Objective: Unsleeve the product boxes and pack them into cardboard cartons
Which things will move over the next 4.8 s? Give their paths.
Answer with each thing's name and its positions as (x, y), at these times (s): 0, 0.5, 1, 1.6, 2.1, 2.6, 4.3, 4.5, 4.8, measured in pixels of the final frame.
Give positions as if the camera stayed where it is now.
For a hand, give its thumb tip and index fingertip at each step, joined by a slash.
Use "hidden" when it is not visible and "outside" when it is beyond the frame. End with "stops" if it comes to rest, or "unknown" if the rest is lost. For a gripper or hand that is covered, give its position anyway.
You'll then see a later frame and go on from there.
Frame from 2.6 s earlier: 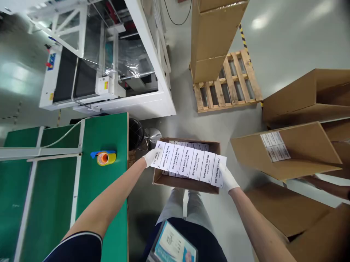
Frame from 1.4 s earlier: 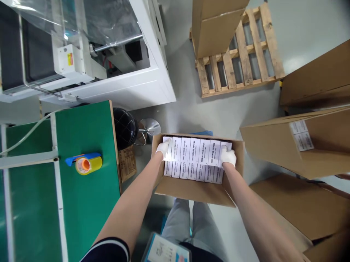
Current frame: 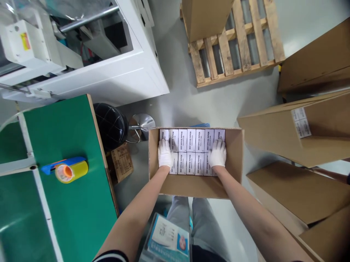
right hand: (210, 151)/(216, 141) (215, 152)/(217, 141) (216, 152)/(219, 143) (220, 148)/(215, 141) (212, 156)/(214, 144) (215, 153)/(213, 143) (216, 155)/(216, 152) (226, 119)/(222, 121) (193, 150)/(186, 145)

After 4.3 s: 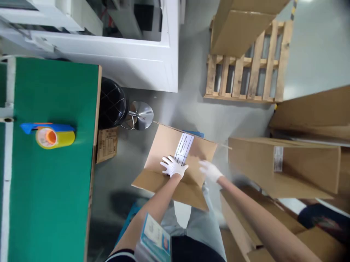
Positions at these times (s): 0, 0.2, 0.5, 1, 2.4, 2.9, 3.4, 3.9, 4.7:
brown cardboard carton: (179, 164) (181, 164) (180, 164) (174, 158) (165, 160) (146, 161) (153, 159) (150, 159) (150, 156)
blue tape dispenser with yellowish tape roll: (52, 135) (52, 135) (52, 135) (52, 135) (162, 154) (163, 158) (164, 157) (164, 157) (162, 154)
left hand: (186, 166)/(169, 157) (188, 166)/(170, 156) (170, 183)/(166, 174) (182, 166)/(176, 152) (170, 172)/(172, 165) (143, 152)/(152, 155) (146, 147)/(148, 149) (143, 147)/(143, 146) (144, 145)/(145, 145)
right hand: (203, 164)/(203, 161) (223, 136)/(218, 136) (184, 153)/(179, 147) (183, 150)/(181, 144) (164, 160)/(163, 151) (167, 165)/(165, 156) (169, 166)/(165, 156) (169, 165)/(165, 154) (167, 161)/(163, 151)

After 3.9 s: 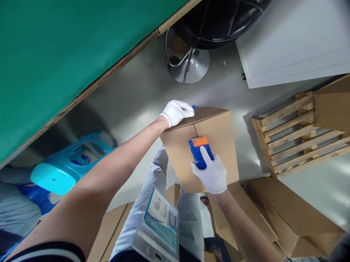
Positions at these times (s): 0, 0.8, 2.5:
brown cardboard carton: (201, 149) (197, 141) (204, 149)
blue tape dispenser with yellowish tape roll: (201, 151) (200, 145) (215, 200)
left hand: (195, 116)/(193, 114) (191, 112)/(190, 111) (219, 116)/(194, 116)
right hand: (196, 163)/(203, 147) (196, 156)/(202, 140) (211, 210)/(215, 197)

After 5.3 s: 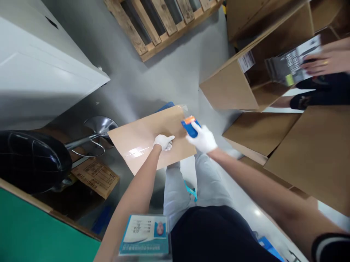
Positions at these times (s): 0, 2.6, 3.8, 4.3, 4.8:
blue tape dispenser with yellowish tape roll: (191, 127) (151, 134) hidden (107, 127) (141, 204)
right hand: (188, 135)/(193, 123) (146, 147)/(152, 136) unknown

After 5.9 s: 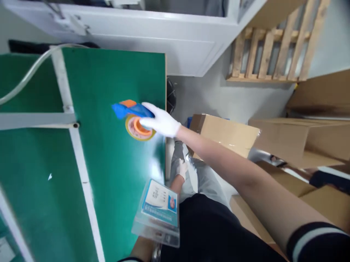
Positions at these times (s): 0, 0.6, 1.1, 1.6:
right hand: (140, 122)/(144, 107) (206, 130)/(206, 117) (202, 171)/(195, 165) (201, 141)/(198, 138)

